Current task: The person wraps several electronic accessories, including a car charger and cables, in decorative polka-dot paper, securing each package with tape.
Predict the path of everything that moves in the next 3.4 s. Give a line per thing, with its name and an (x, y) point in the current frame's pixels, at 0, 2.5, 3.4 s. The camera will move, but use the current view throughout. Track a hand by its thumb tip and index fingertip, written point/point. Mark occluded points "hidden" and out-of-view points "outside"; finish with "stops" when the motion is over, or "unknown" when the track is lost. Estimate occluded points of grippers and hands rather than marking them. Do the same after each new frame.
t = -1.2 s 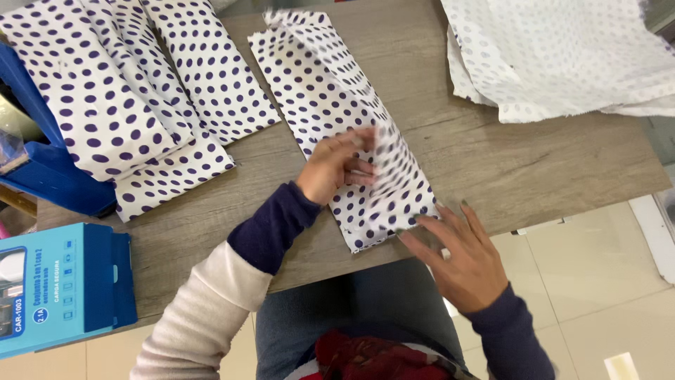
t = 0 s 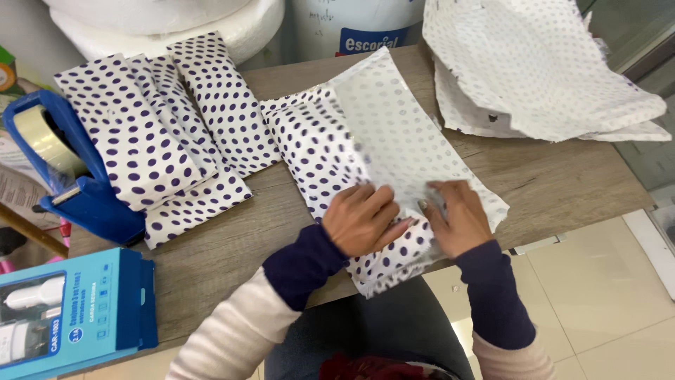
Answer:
polka-dot wrapping paper sheet: (374, 174) (588, 74) (548, 65)
left hand: (412, 223)/(385, 218) (409, 139)/(383, 56) (449, 108)/(431, 70)

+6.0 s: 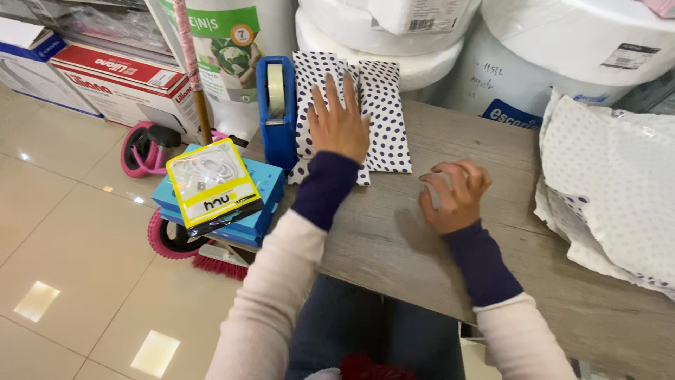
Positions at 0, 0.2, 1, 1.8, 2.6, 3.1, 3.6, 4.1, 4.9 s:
polka-dot paper wrapper: (325, 106) (321, 104) (436, 104) (396, 113) (404, 121) (410, 124) (444, 148) (451, 150) (456, 153)
left hand: (368, 117)/(343, 76) (333, 80)/(318, 65) (433, 102)/(411, 70) (382, 121)/(358, 110) (400, 123)/(370, 102) (413, 128)/(384, 104) (453, 166)/(423, 119) (452, 182)/(427, 123) (461, 182)/(438, 122)
right hand: (431, 185)/(427, 181) (438, 187)/(435, 180) (480, 169)/(477, 159) (440, 185)/(472, 181) (473, 186)/(463, 178) (463, 192)/(463, 175) (469, 176)/(472, 162) (474, 173)/(473, 169) (479, 174)/(478, 168)

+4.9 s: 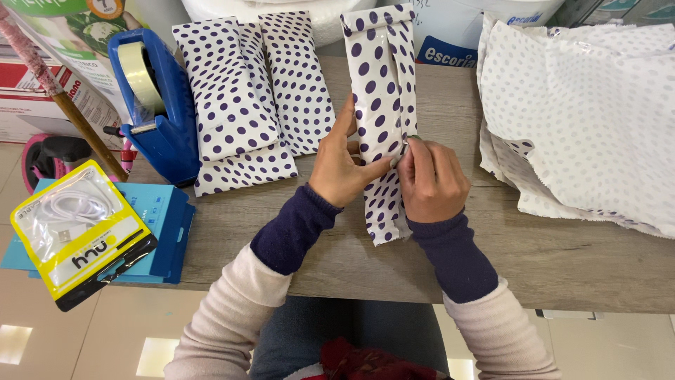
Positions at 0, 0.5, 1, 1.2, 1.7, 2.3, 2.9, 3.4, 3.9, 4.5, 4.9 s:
polka-dot paper wrapper: (385, 121) (357, 115) (356, 130) (362, 133) (374, 141) (379, 138) (380, 142) (379, 143) (370, 138) (366, 138) (363, 142)
left hand: (394, 158)/(354, 89) (373, 139)/(353, 106) (358, 127)/(341, 113) (362, 129)/(344, 112) (369, 137)/(354, 116) (355, 135)/(354, 118) (364, 131)/(358, 118) (370, 133)/(354, 115) (360, 126)/(344, 109) (385, 143)/(358, 119) (373, 137)/(345, 117)
right hand: (413, 144)/(410, 138) (402, 147)/(397, 145) (377, 155)/(385, 160) (391, 147)/(397, 152) (397, 143)/(401, 150) (403, 145)/(405, 141) (397, 146)/(397, 141) (402, 147)/(398, 157) (393, 155)/(391, 167) (396, 149)/(395, 152) (386, 158)/(406, 148)

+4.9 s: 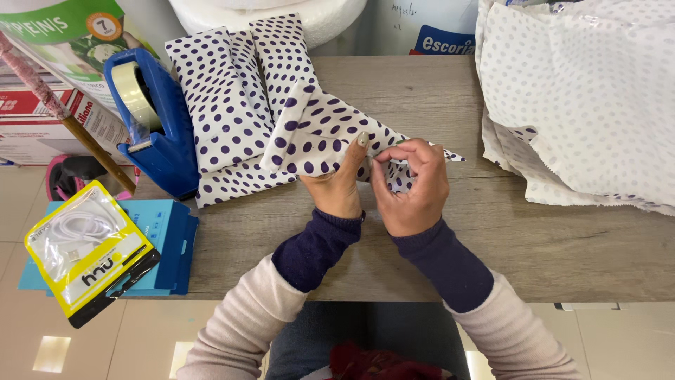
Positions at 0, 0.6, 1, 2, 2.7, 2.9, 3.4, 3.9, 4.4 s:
polka-dot paper wrapper: (353, 142) (354, 137) (350, 133) (349, 134) (347, 136) (346, 136) (338, 130) (330, 128) (342, 136)
crumpled clear tape scrap: hidden hidden hidden (374, 162) (361, 171) (358, 171) (355, 171) (365, 188) (428, 129)
left hand: (364, 137)/(334, 119) (361, 134)/(324, 112) (364, 130)/(335, 112) (352, 125)/(326, 114) (345, 121)/(323, 116) (343, 123)/(323, 117) (329, 117)/(310, 116) (321, 110)/(300, 107) (344, 115)/(322, 95)
right hand: (379, 156)/(396, 146) (376, 149)/(377, 156) (383, 151)/(381, 162) (373, 157)/(374, 170) (363, 169)/(369, 180) (360, 171)/(369, 182) (357, 178)/(364, 190) (372, 182)/(375, 186) (408, 142)/(450, 131)

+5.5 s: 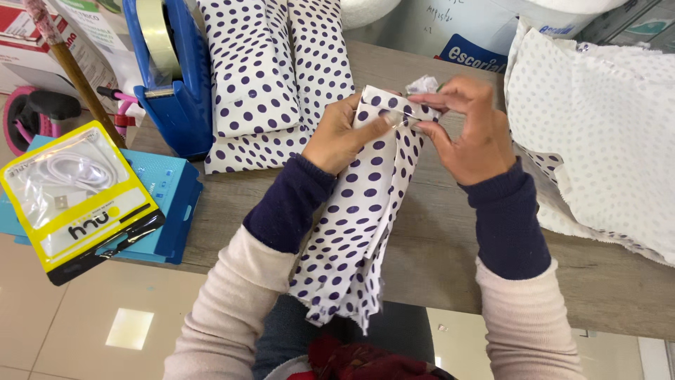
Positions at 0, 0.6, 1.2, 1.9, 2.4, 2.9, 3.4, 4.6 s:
polka-dot paper wrapper: (364, 206) (359, 219) (357, 222) (364, 210) (362, 216) (360, 217) (362, 225) (402, 189)
crumpled clear tape scrap: (422, 87) (419, 143) (416, 163) (473, 90) (447, 119) (424, 141) (433, 113) (495, 106)
left hand: (400, 122)/(395, 111) (406, 162)/(401, 137) (413, 167)/(406, 143) (409, 164)/(406, 137) (395, 109)/(398, 108) (384, 106)/(384, 121) (393, 120)/(392, 111) (432, 173)/(398, 80)
right hand: (414, 116)/(441, 93) (419, 142)/(433, 154) (427, 155)/(433, 171) (441, 106)/(487, 92) (430, 120)/(477, 107) (409, 139)/(440, 136) (426, 113)/(452, 102) (450, 114)/(500, 109)

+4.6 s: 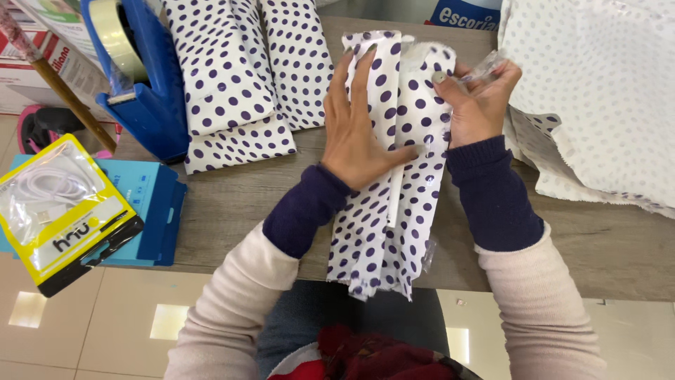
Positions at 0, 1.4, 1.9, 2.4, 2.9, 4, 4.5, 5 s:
polka-dot paper wrapper: (392, 169) outside (580, 101) stops
small white cable box: hidden (667, 269) (665, 275) (239, 229) (55, 206) (28, 236) stops
crumpled clear tape scrap: (483, 70) outside outside (529, 259) hidden hidden hidden (244, 320)
left hand: (419, 150)/(369, 53) outside outside (230, 235)/(173, 187) (27, 207)/outside (318, 187)/(314, 171) (350, 366)/(347, 348) (396, 260)/(391, 254)
right hand: (435, 84)/(489, 72) (635, 300)/outside (618, 301)/outside (515, 252)/(532, 262) (468, 246)/(454, 243) (471, 237)/(457, 225) (307, 222)/(281, 212) (228, 292)/(253, 266)

